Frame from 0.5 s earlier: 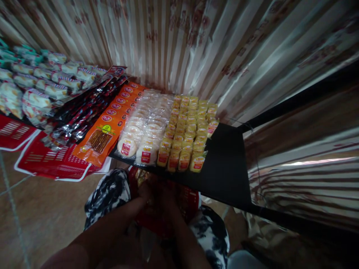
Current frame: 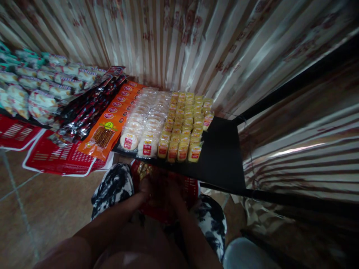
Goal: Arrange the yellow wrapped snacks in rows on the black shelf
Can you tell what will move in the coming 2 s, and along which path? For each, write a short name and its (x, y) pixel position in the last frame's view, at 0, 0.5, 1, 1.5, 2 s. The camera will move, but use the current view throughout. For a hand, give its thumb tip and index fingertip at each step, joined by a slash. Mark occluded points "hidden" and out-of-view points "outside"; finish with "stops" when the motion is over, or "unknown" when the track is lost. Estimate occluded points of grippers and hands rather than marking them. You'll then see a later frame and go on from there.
yellow wrapped snack: hidden hidden (160, 203) (174, 209) (186, 208)
left hand: (150, 184)/(151, 180) (151, 181)/(151, 180) (152, 196)/(155, 189) (166, 197)/(168, 189) (179, 208)/(184, 189)
right hand: (166, 183)/(162, 182) (161, 190)/(159, 182) (166, 207)/(164, 192) (184, 214)/(175, 198) (192, 207)/(179, 200)

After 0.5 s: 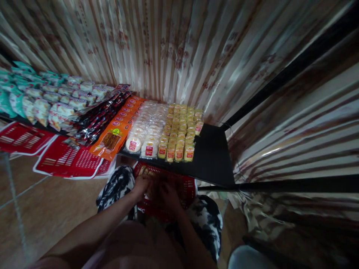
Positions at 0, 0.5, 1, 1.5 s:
yellow wrapped snack: hidden (162, 194) (174, 197) (183, 196)
left hand: (152, 180)/(152, 180) (155, 187)/(157, 181) (167, 187)/(168, 180) (178, 194)/(181, 180)
right hand: (161, 189)/(159, 183) (167, 197)/(164, 187) (181, 199)/(174, 189) (188, 194)/(177, 191)

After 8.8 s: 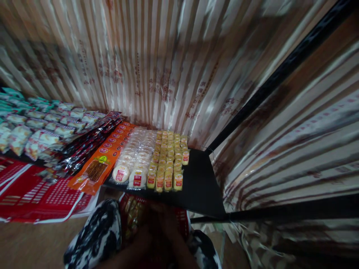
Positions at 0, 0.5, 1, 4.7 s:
yellow wrapped snack: hidden (158, 232) (168, 235) (185, 164)
right hand: (162, 214)/(158, 205) (161, 232)/(159, 214) (169, 234)/(172, 221) unknown

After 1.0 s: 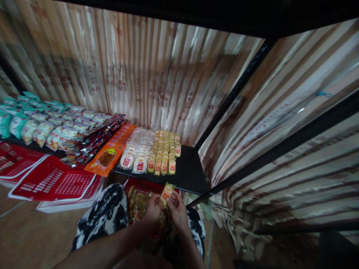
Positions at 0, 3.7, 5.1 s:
yellow wrapped snack: (167, 194) (180, 153) (180, 153)

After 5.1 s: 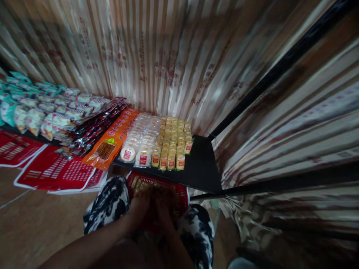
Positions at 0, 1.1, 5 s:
yellow wrapped snack: hidden (180, 200) (188, 149)
left hand: (144, 202)/(148, 198) (176, 204)/(177, 193) (198, 183)/(194, 170)
right hand: (155, 198)/(151, 197) (186, 202)/(184, 192) (195, 170)/(197, 162)

